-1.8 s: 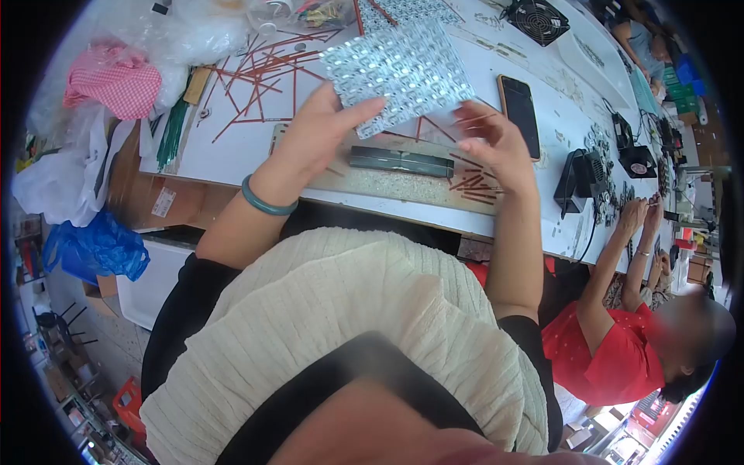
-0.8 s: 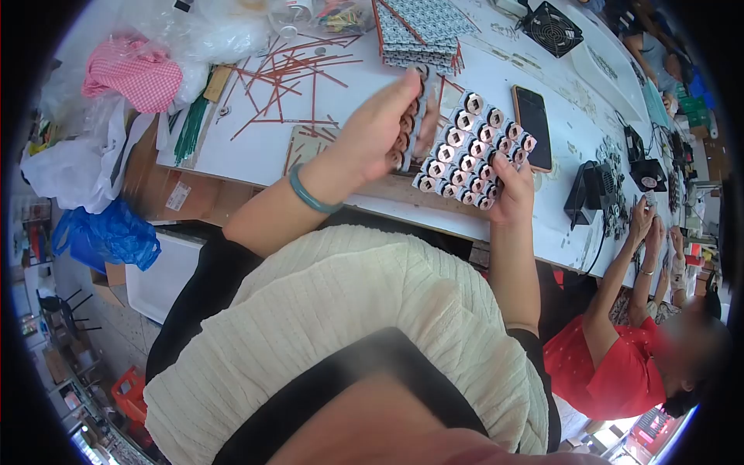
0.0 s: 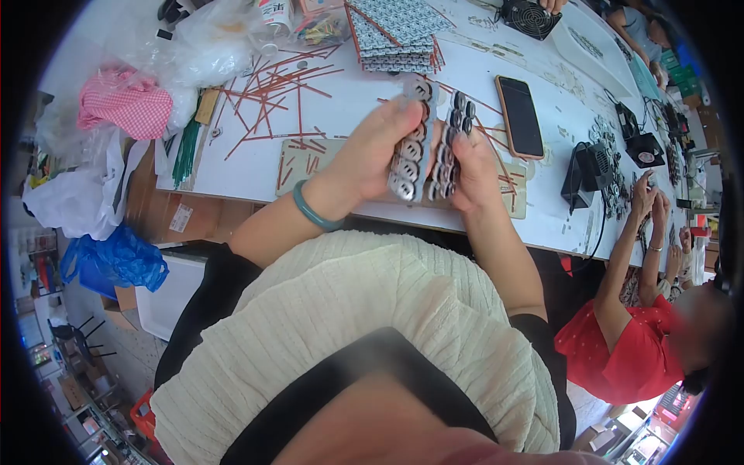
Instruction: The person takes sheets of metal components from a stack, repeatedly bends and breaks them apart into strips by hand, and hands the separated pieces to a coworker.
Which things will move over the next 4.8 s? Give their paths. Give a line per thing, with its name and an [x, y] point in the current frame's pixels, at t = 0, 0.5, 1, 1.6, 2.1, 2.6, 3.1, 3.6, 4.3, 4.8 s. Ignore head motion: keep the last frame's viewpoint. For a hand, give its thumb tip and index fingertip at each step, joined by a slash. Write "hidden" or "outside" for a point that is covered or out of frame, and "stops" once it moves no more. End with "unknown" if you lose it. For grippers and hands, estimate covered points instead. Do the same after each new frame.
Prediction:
sheet of round metal components: [428, 142] [414, 135] [400, 101] [412, 111] [411, 108] [412, 108] [410, 108] [417, 95] [423, 109] [535, 37]
left hand: [419, 107]/[441, 106] [428, 116]/[434, 123] [385, 67]/[417, 74] [394, 124]/[403, 91] [393, 118]/[394, 91] [391, 120]/[396, 96] [390, 118]/[399, 93] [393, 105]/[404, 78] [413, 86]/[420, 117] [402, 83]/[414, 95]
right hand: [455, 133]/[434, 122] [464, 107]/[440, 133] [407, 92]/[427, 69] [430, 129]/[429, 95] [427, 124]/[427, 93] [430, 126]/[429, 99] [429, 126]/[429, 102] [434, 110]/[436, 84] [474, 69]/[432, 85] [561, 40]/[551, 42]

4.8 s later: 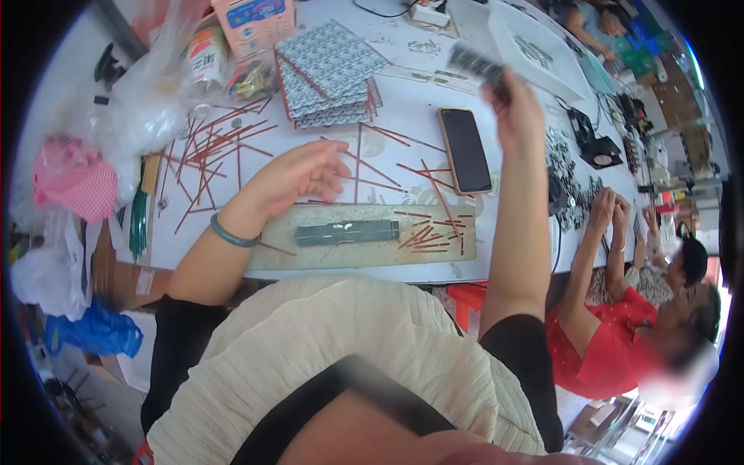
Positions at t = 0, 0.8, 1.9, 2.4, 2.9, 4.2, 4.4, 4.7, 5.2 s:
sheet of round metal components: [332, 58] [334, 104] [352, 188] [339, 190] [324, 171] [330, 186] [337, 179] [325, 161] [330, 200]
left hand: [333, 148]/[350, 152] [292, 146]/[281, 116] [316, 219]/[309, 220] [297, 202]/[319, 206] [335, 226]/[342, 205] [309, 201]/[319, 184] [315, 199]/[329, 185] [303, 190]/[311, 167] [258, 174]/[300, 164]
right hand: [509, 69]/[498, 70] [409, 81]/[414, 59] [384, 219]/[391, 208] [366, 209]/[365, 206] [349, 203]/[364, 159] [389, 228]/[390, 210] [370, 222]/[375, 187] [418, 161]/[425, 137] [407, 205]/[392, 178]

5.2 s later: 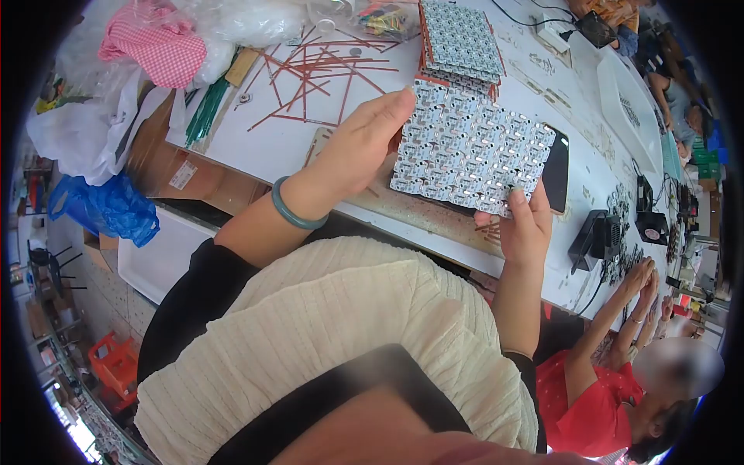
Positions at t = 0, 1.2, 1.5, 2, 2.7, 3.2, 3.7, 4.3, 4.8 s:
sheet of round metal components: [471, 149] [535, 131] [502, 130] [487, 161] [480, 175] [467, 169] [477, 171] [460, 183] [460, 163]
left hand: [409, 93]/[445, 106] [519, 197]/[544, 150] [491, 180]/[513, 138] [454, 107]/[449, 124] [436, 112]/[467, 159] [470, 139]/[485, 139] [463, 118]/[472, 121] [467, 201]/[477, 165] [464, 179]/[474, 145]
right hand: [519, 188]/[509, 160] [533, 171]/[531, 131] [534, 177]/[532, 155] [513, 191]/[516, 172] [505, 175]/[491, 149] [493, 165]/[480, 145] [500, 159]/[488, 142] [524, 164]/[516, 180] [523, 170]/[522, 162]

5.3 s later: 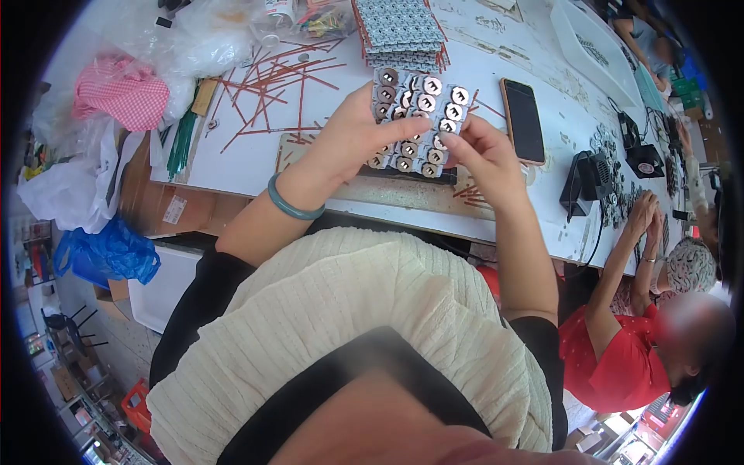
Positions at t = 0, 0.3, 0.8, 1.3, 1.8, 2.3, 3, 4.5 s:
sheet of round metal components: [418, 121] [417, 128] [406, 103] [392, 82] [399, 98] [407, 102] [408, 97] [410, 107]
left hand: [426, 124]/[425, 98] [419, 125]/[425, 104] [408, 88]/[415, 78] [357, 56]/[397, 57] [392, 118]/[406, 77] [389, 117]/[393, 88] [389, 106]/[396, 81] [396, 83]/[410, 114]
right hand: [451, 135]/[445, 129] [446, 140]/[434, 126] [420, 109]/[426, 93] [396, 98]/[416, 59] [422, 118]/[413, 82] [425, 119]/[426, 88] [425, 116]/[429, 90] [442, 77]/[422, 89]

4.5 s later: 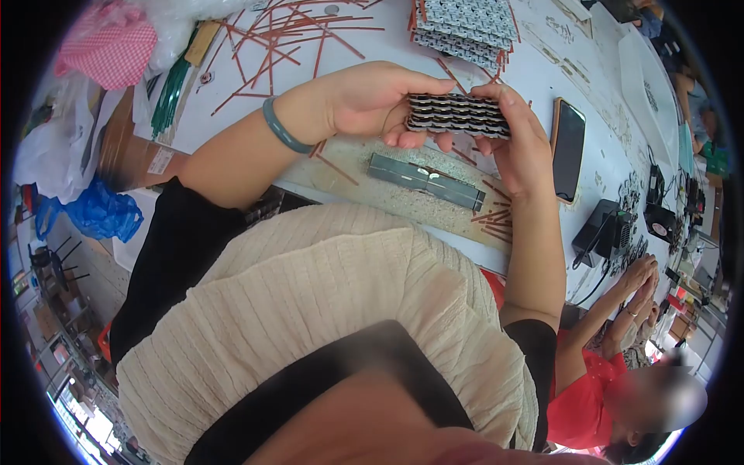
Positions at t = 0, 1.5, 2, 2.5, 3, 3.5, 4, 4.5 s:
sheet of round metal components: [465, 16] outside [463, 149] [452, 178] [461, 117] [438, 50] [459, 167] [457, 161]
left hand: [449, 81]/[456, 125] [436, 130]/[448, 113] [413, 163]/[413, 146] [400, 176]/[401, 157] [414, 136]/[419, 119] [398, 94]/[405, 57] [415, 169]/[417, 144] [400, 171]/[395, 156]
right hand: [508, 91]/[477, 94] [510, 15]/[534, 15] [483, 196]/[499, 166] [470, 202]/[478, 187] [471, 205]/[482, 173] [502, 148]/[542, 116] [509, 211]/[520, 178] [492, 198]/[502, 184]

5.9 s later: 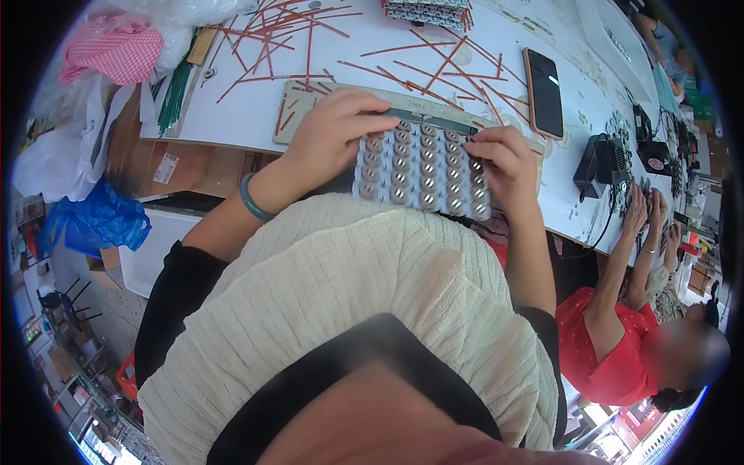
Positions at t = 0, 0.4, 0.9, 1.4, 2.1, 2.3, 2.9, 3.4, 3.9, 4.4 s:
sheet of round metal components: [423, 170] [424, 40] [416, 22] [429, 5] [403, 4] [420, 72] [395, 154] [394, 39] [370, 24] [350, 11]
left hand: [376, 129]/[394, 119] [386, 78]/[387, 88] [376, 56]/[388, 69] [381, 43]/[375, 51] [361, 40]/[363, 55] [359, 91]/[348, 100] [336, 132]/[347, 124] [334, 84]/[337, 97] [321, 63]/[331, 78] [311, 52]/[321, 53]
right hand: [479, 151]/[475, 143] [462, 144]/[465, 123] [430, 83]/[424, 84] [425, 50]/[421, 61] [478, 54]/[465, 60] [464, 117]/[476, 120] [455, 149]/[453, 139] [409, 121]/[411, 112] [439, 62]/[437, 74] [373, 118]/[375, 97]

